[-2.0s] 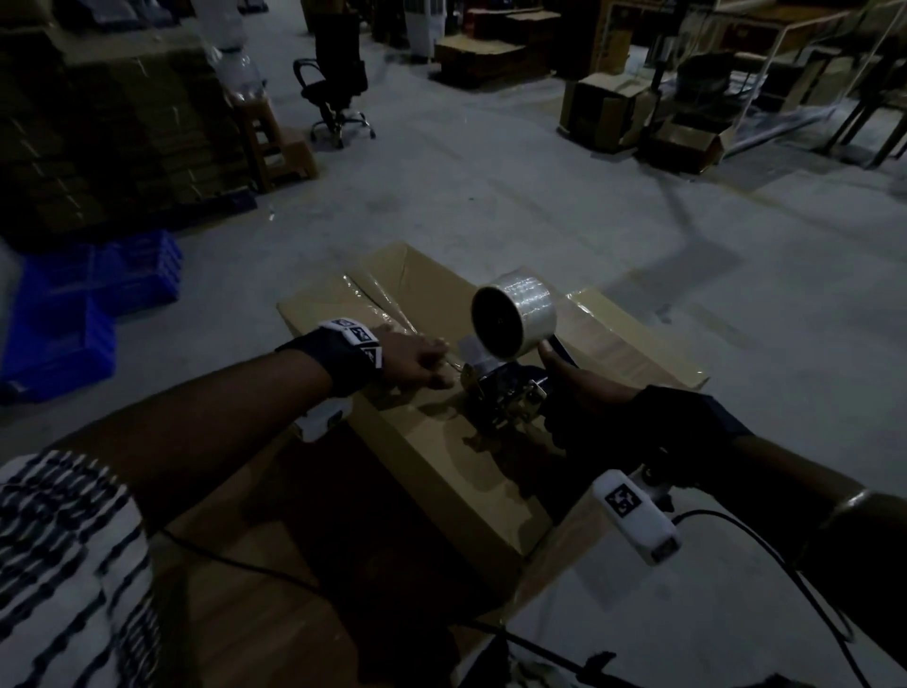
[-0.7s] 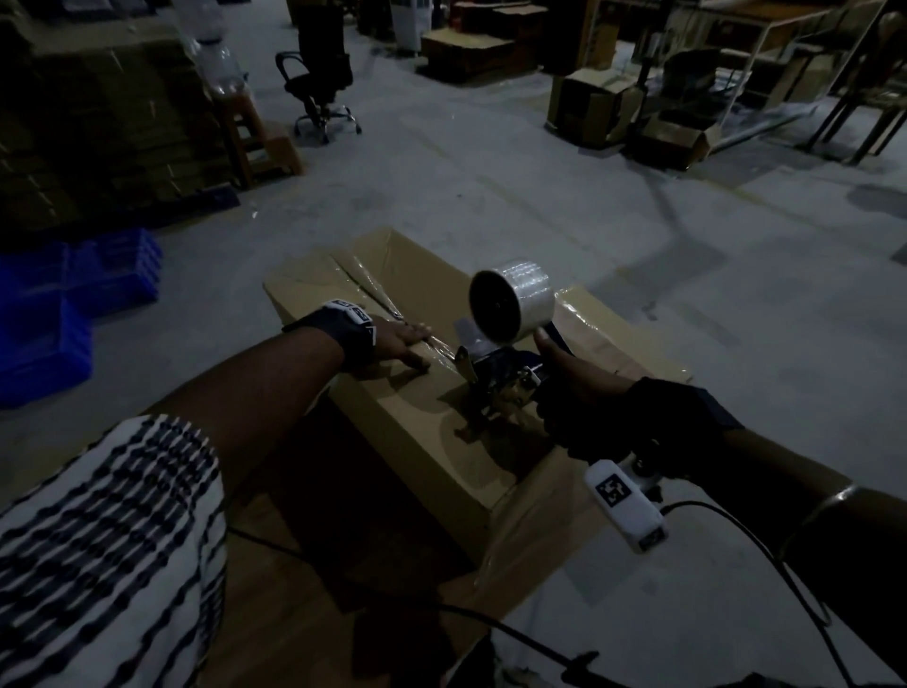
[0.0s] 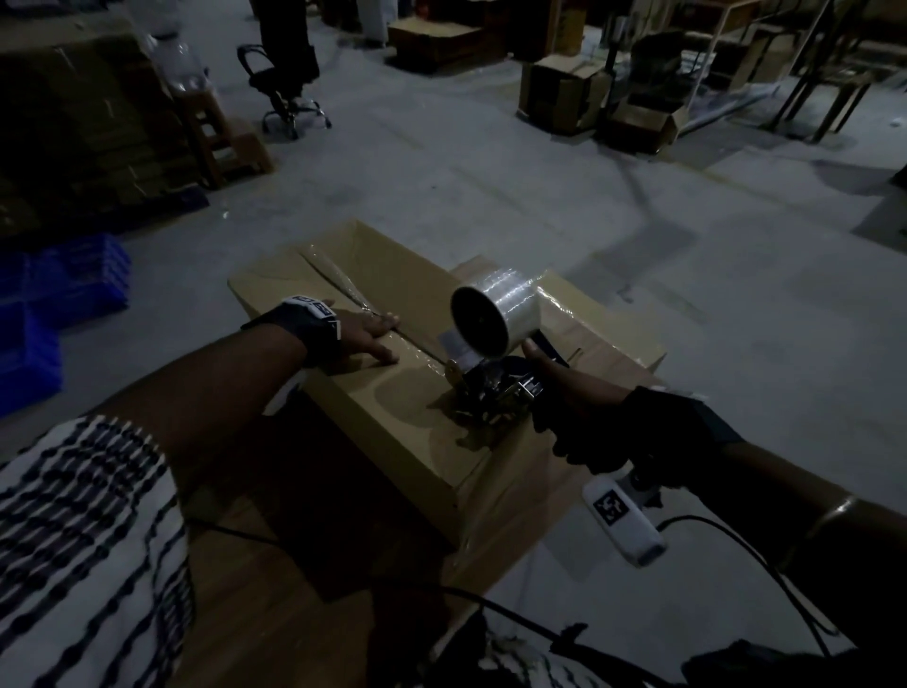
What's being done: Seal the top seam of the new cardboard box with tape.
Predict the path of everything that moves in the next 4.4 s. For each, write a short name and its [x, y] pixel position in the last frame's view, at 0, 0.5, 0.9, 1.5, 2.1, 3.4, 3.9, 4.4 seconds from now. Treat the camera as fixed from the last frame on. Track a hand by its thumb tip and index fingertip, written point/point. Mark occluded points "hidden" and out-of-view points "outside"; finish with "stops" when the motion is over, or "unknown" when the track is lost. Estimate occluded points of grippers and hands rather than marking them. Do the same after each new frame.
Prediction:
tape dispenser gun with clear tape roll: [499, 359] [484, 347] [464, 339] [514, 352] [563, 393] [550, 397] [550, 411] [543, 405]
long brown cardboard box: [390, 355] [383, 346] [376, 336] [385, 342] [391, 346] [391, 333] [393, 329] [389, 325]
left hand: [374, 364]/[407, 339] [436, 388]/[433, 359] [423, 382]/[415, 363] [426, 376]/[419, 338] [438, 387]/[426, 339] [451, 373]/[450, 339] [480, 361]/[487, 325] [482, 360]/[487, 357]
right hand: [528, 344]/[526, 403] [512, 328]/[503, 375] [483, 307]/[477, 368] [544, 334]/[563, 414] [588, 384]/[602, 451] [579, 385]/[564, 451] [583, 403]/[559, 458] [574, 395]/[558, 449]

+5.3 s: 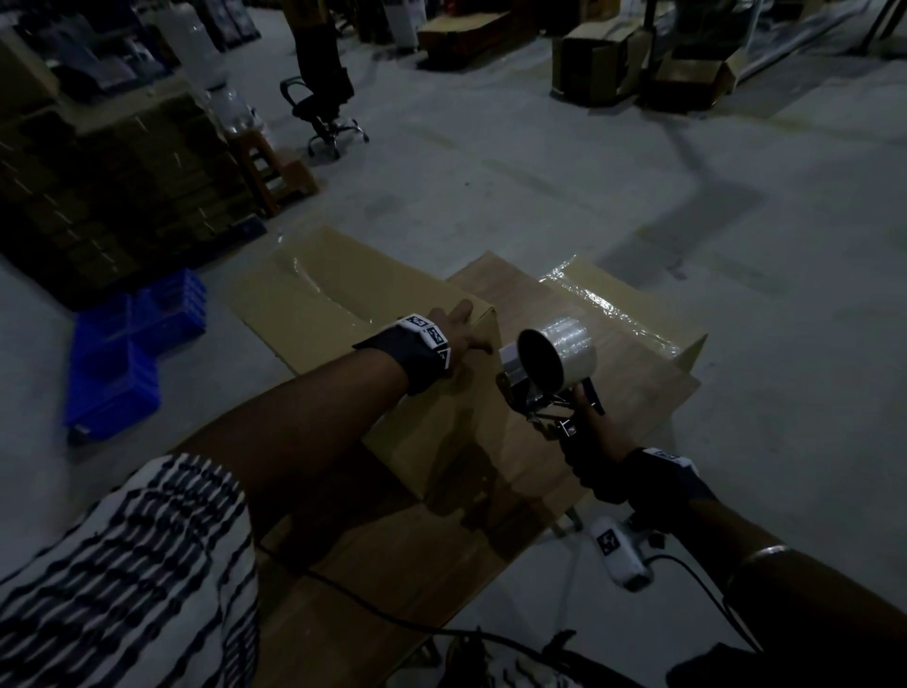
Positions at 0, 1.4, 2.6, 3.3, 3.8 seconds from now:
tape dispenser gun with clear tape roll: [548, 387] [471, 299] [348, 297] [336, 309] [304, 330]
long brown cardboard box: [368, 335] [381, 346] [385, 356] [378, 350] [378, 350]
left hand: [445, 362]/[488, 346] [423, 390]/[405, 350] [334, 419]/[341, 377] [270, 359]/[285, 363] [226, 372]/[265, 374]
right hand: [570, 383]/[578, 438] [490, 280]/[496, 359] [360, 272]/[396, 333] [350, 279]/[373, 345] [314, 296]/[343, 366]

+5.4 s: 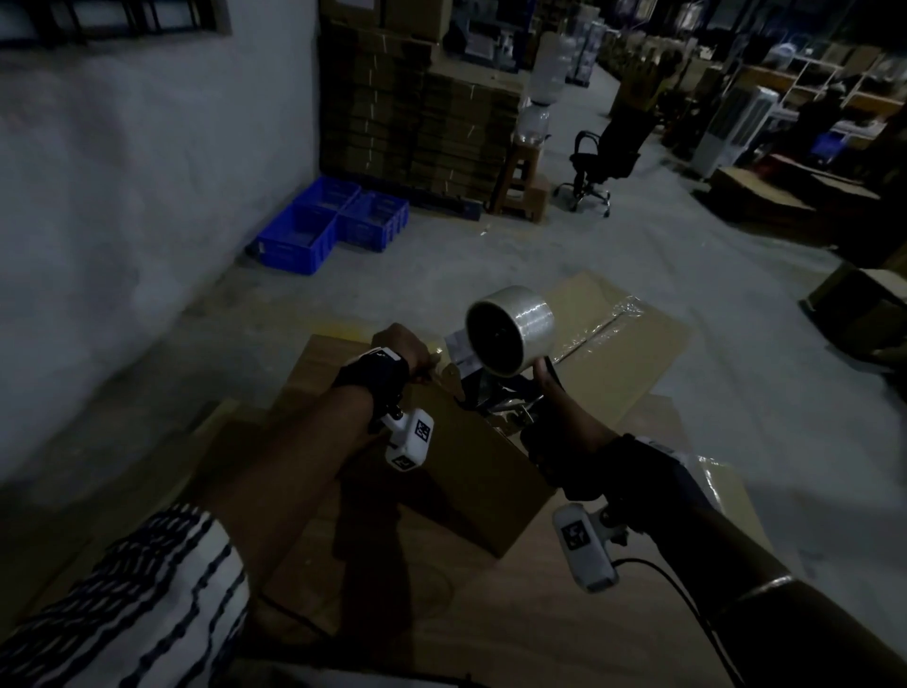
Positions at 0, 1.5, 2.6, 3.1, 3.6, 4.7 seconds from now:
tape dispenser gun with clear tape roll: [507, 374] [491, 366] [513, 387] [524, 403] [539, 412] [547, 411]
left hand: [437, 354]/[423, 371] [415, 355]/[405, 369] [434, 354]/[422, 360] [438, 354]/[423, 370] [439, 354]/[423, 370] [428, 379]/[409, 333]
right hand: [538, 364]/[493, 391] [519, 344]/[470, 384] [544, 368]/[504, 412] [563, 389]/[566, 463] [571, 400]/[587, 480] [580, 395]/[580, 479]

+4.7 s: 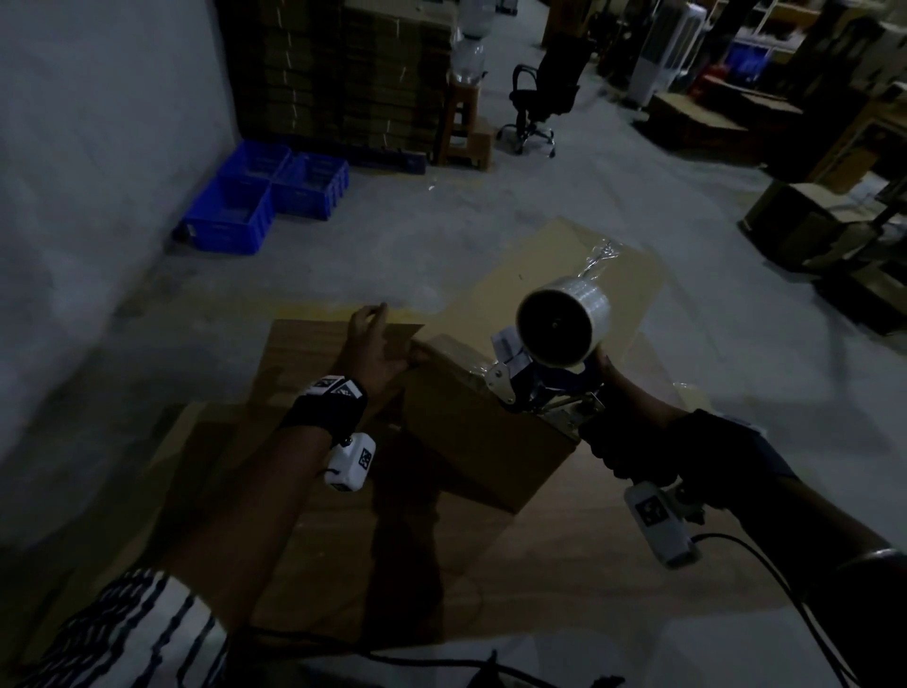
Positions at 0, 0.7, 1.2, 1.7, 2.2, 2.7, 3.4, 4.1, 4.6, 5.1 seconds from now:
tape dispenser gun with clear tape roll: [551, 370] [553, 375] [590, 395] [629, 420] [623, 415] [664, 445] [677, 449] [706, 481] stops
long brown cardboard box: [531, 355] [535, 366] [550, 372] [563, 374] [559, 375] [574, 378] [602, 380] [624, 385] stops
left hand: [416, 354]/[387, 308] [444, 359]/[454, 343] [443, 364]/[454, 348] [472, 381]/[470, 353] [483, 395]/[501, 384] [501, 402]/[498, 376] [555, 426]/[556, 405] stops
right hand: [584, 350]/[592, 433] [588, 352]/[600, 440] [625, 375]/[649, 460] [663, 397]/[685, 492] [658, 394]/[662, 475] [705, 422]/[721, 519] [711, 431]/[682, 504] [757, 473]/[708, 544] [769, 484]/[708, 541] [777, 487]/[699, 529]

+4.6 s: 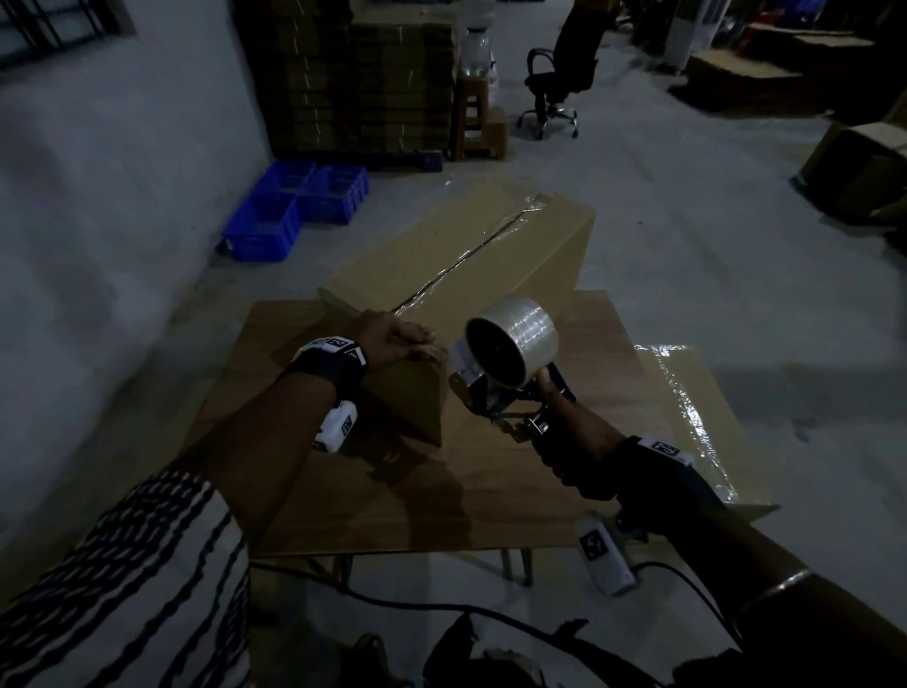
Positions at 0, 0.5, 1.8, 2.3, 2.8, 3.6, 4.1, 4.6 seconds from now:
tape dispenser gun with clear tape roll: [509, 383] [510, 379] [511, 397] [503, 394] [541, 393] [561, 386] [553, 385] [560, 374]
left hand: [423, 354]/[431, 333] [422, 356]/[431, 334] [444, 372]/[460, 359] [450, 369]/[461, 346] [470, 366]/[469, 360] [470, 326]/[470, 303] [455, 363]/[452, 322] [449, 363]/[453, 327]
right hand: [536, 369]/[523, 437] [537, 369]/[520, 428] [540, 393]/[516, 429] [530, 383]/[507, 421] [561, 389]/[559, 444] [583, 379]/[585, 440] [577, 380]/[578, 440] [588, 363]/[579, 433]

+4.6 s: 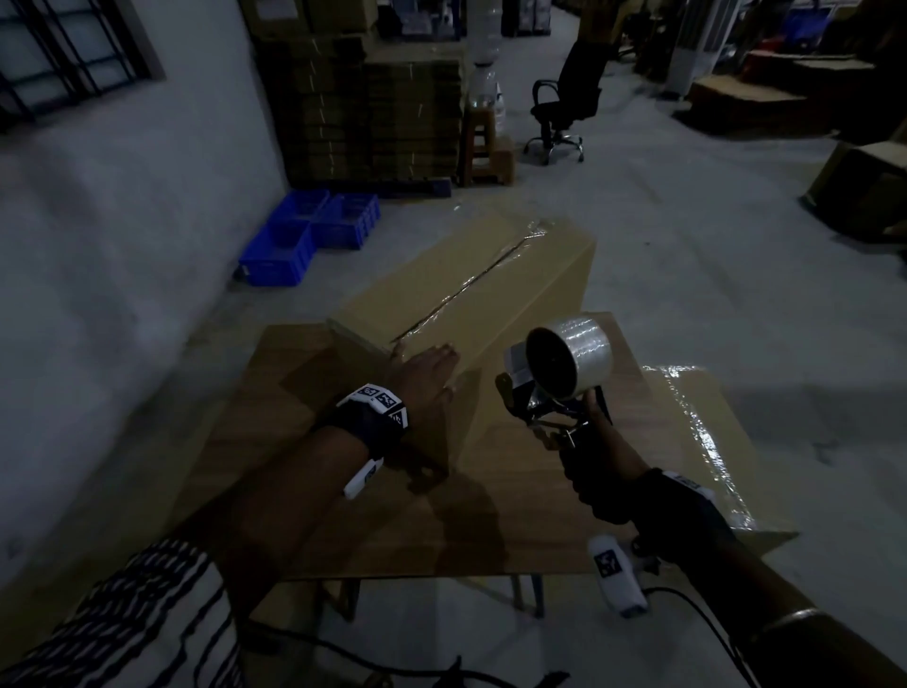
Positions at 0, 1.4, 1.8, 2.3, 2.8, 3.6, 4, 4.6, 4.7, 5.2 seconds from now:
tape dispenser gun with clear tape roll: [558, 396] [491, 300] [627, 238] [663, 233] [625, 232] [592, 233] [588, 251] [589, 263] stops
long brown cardboard box: [461, 323] [372, 403] [428, 379] [455, 337] stops
left hand: [452, 385]/[456, 350] [412, 282]/[418, 293] [544, 229]/[555, 242] [572, 236]/[587, 242] [565, 258]/[557, 260] [546, 239]/[541, 244] [531, 242]/[529, 250] [530, 259]/[524, 260] [532, 260]/[524, 264] [542, 266]/[520, 265]
right hand: [585, 385]/[578, 456] [513, 275]/[481, 348] [664, 213]/[612, 286] [699, 212]/[646, 282] [651, 224]/[609, 273] [622, 225]/[586, 256] [614, 238]/[573, 267] [606, 240]/[592, 260] [599, 230]/[596, 260] [605, 242]/[599, 264]

